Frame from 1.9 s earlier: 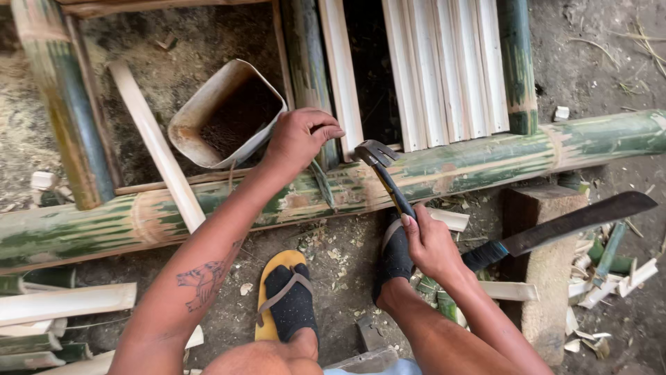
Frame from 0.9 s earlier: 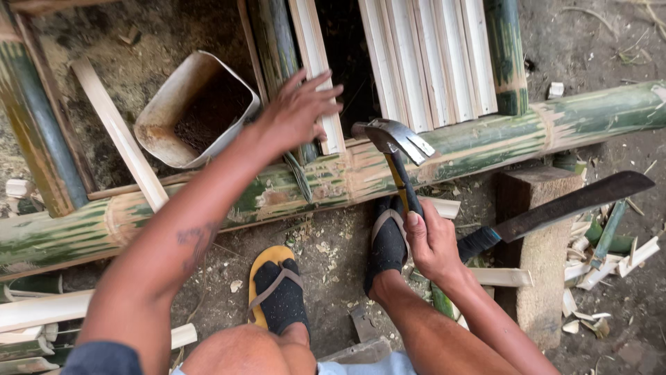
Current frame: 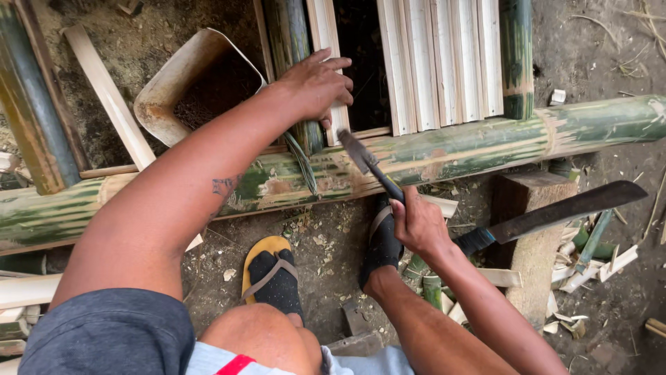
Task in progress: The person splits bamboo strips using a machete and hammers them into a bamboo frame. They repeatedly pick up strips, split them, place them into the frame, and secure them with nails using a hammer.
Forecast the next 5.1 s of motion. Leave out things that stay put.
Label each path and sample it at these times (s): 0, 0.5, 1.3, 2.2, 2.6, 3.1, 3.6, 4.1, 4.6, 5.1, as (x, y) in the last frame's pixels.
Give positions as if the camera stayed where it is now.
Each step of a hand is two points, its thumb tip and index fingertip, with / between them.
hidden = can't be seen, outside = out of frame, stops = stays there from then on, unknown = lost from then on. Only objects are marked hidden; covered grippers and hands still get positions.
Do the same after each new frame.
claw hammer with yellow and black handle: (383, 181) (393, 186) (384, 172) (284, 130) (287, 124) (374, 79) (378, 76) (369, 75) (361, 71) (384, 41)
left hand: (326, 129)/(349, 104) (326, 124)/(344, 103) (331, 123)/(352, 96) (216, 103)/(209, 102) (207, 93)/(208, 97) (319, 43)/(318, 44) (325, 45)/(323, 57) (325, 44)/(320, 60) (340, 82)/outside (337, 85)/outside
right hand: (396, 205)/(405, 198) (396, 208)/(395, 201) (395, 199)/(406, 199) (304, 160)/(307, 174) (308, 159)/(310, 175) (378, 114)/(376, 135) (376, 120)/(370, 137) (370, 115)/(369, 134) (374, 108)/(375, 126) (395, 86)/(399, 107)

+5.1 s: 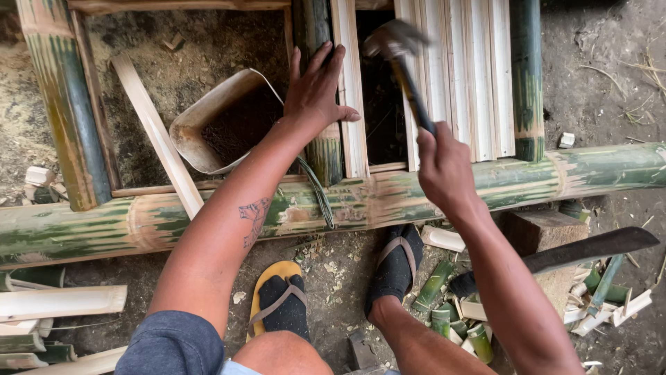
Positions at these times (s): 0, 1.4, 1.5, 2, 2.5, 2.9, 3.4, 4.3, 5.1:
claw hammer with yellow and black handle: (412, 92) (491, 126) stops
wide pale bamboo slat: hidden hidden hidden hidden outside outside outside outside (523, 152)
long pale bamboo strip with green back: (88, 364) (88, 364) (88, 364) (88, 364) (88, 364) outside outside stops
left hand: (361, 123)/(340, 43) (329, 140)/(313, 96) (305, 144)/(290, 110) (120, 257)/(99, 250) (135, 339)/outside (139, 331)/(120, 352) outside (211, 228)/(169, 194) (406, 94)/(389, 41)
right hand: (420, 132)/(421, 150) (391, 153)/(394, 137) (336, 193)/(330, 175) (175, 319)/(168, 305) outside outside outside (358, 229)/(362, 199) (423, 170)/(447, 144)

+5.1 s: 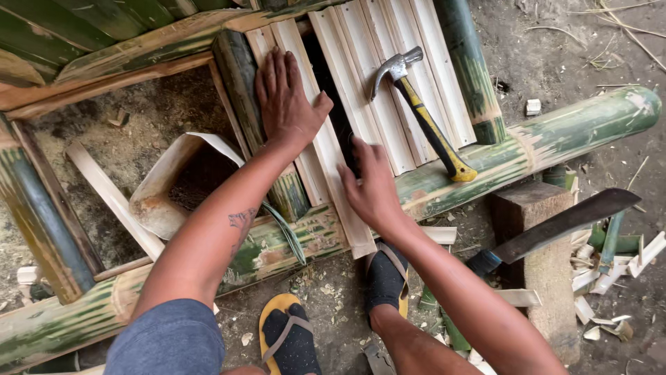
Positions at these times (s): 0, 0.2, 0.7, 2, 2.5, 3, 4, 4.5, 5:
machete with black wrapped handle: (557, 228) (557, 228) (557, 228) (557, 228) (557, 233) (569, 205) (573, 207) (567, 198) (564, 208)
wide pale bamboo slat: (326, 141) (316, 130) (321, 123) (548, 229) outside (645, 287) (627, 287) (600, 267) (595, 271)
left hand: (322, 93)/(286, 51) (323, 84)/(287, 42) (336, 179)/(351, 151) (494, 249)/(467, 209) (545, 214)/(507, 231) (541, 220)/(492, 225) (490, 231)/(484, 225) (474, 228)/(470, 225) (473, 225)/(469, 224)
right hand: (341, 164)/(355, 132) (352, 209)/(366, 184) (352, 211)/(363, 191) (562, 276)/(538, 269) (508, 275)/(513, 269) (540, 261)/(564, 256) (543, 249)/(564, 251) (529, 247)/(546, 246) (523, 254)/(537, 254)

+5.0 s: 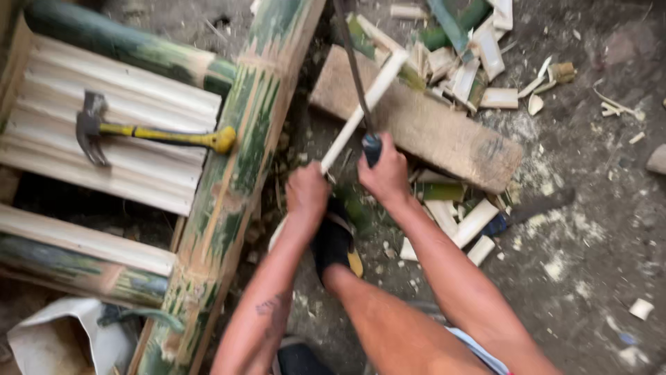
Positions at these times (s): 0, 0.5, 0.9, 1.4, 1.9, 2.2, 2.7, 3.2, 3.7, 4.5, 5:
claw hammer with yellow and black handle: (154, 134) (154, 134) (154, 134) (154, 134) (154, 134) (154, 134) (154, 134) (154, 134) (154, 134) (87, 366) (92, 333)
machete with black wrapped handle: (356, 78) (359, 81) (382, 90) (363, 97) (329, 124) stops
wide pale bamboo slat: (331, 156) (330, 157) (334, 165) (311, 196) (188, 223) (109, 290) (138, 238) (142, 225) (121, 239) stops
left hand: (317, 172)/(317, 173) (321, 171)/(319, 169) (321, 178)/(322, 178) (320, 178)/(328, 196) (184, 246)/(168, 239) (112, 275)/(103, 260) (111, 245)/(126, 251) (114, 290)/(116, 281) (99, 292)/(102, 283) (164, 322)/(165, 315) (90, 348)/(91, 342)
right hand: (363, 153)/(374, 139) (362, 156)/(376, 142) (370, 154)/(382, 140) (354, 180)/(381, 154) (180, 246)/(158, 230) (135, 272)/(95, 256) (143, 269)/(130, 243) (155, 245)/(137, 226) (140, 250)/(116, 226) (117, 373)/(133, 354) (121, 350)/(135, 329)

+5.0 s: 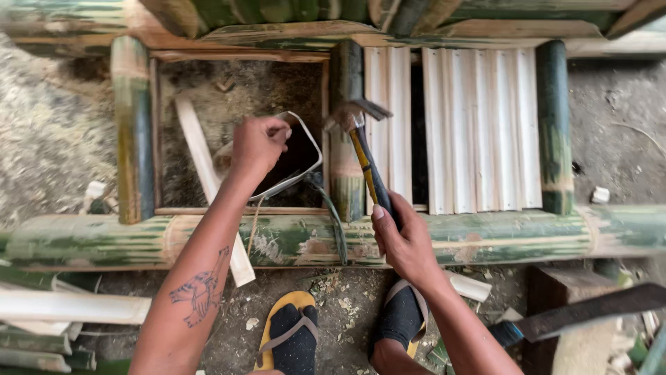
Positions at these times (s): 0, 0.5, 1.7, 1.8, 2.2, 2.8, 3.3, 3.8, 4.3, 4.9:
claw hammer with yellow and black handle: (369, 169) (464, 92) (491, 75) (452, 85) (438, 81) (421, 100) (329, 175) (404, 197) (448, 248) (463, 258)
left hand: (288, 129)/(291, 126) (395, 40)/(396, 39) (415, 132)/(397, 87) (418, 129)/(399, 83) (418, 123)/(399, 84) (381, 116)/(374, 100) (287, 149)/(287, 145) (343, 147)/(337, 144) (419, 186)/(420, 181) (419, 208)/(414, 211)
right hand: (374, 209)/(370, 198) (457, 129)/(453, 129) (461, 122)/(460, 115) (429, 104)/(435, 107) (426, 108)/(432, 116) (420, 142)/(417, 156) (339, 201)/(350, 215) (410, 233)/(409, 244) (452, 286)/(452, 289) (460, 292)/(460, 287)

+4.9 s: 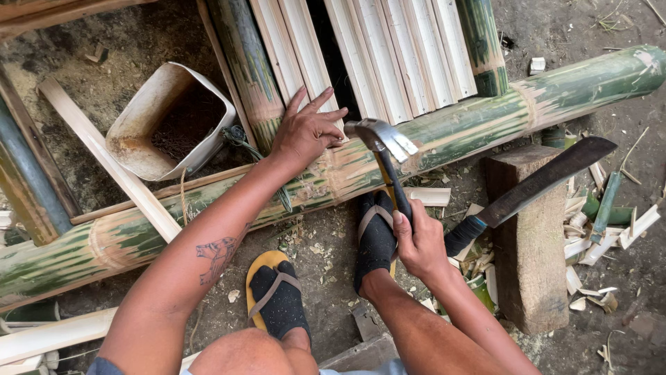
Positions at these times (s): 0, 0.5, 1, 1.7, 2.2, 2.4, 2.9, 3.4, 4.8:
claw hammer with yellow and black handle: (390, 179) (384, 176) (426, 202) (426, 193) (389, 176) (384, 171) (419, 101) stops
narrow pale bamboo strip: (114, 167) (114, 167) (114, 167) (114, 167) (114, 167) (114, 167) (114, 167) (120, 160) (357, 110)
left hand: (344, 142)/(340, 147) (344, 143)/(342, 144) (332, 131)/(341, 110) (329, 120)/(341, 107) (329, 122)/(341, 109) (330, 113)/(343, 104) (290, 116)/(300, 105) (97, 134)/(111, 142) (365, 101)/(375, 87)
right hand: (396, 213)/(397, 209) (392, 214)/(399, 211) (412, 223)/(404, 218) (406, 208)/(404, 194) (393, 202)/(400, 195) (394, 199)/(403, 203) (354, 136)/(353, 115) (226, 228)/(226, 211) (372, 171)/(377, 143)

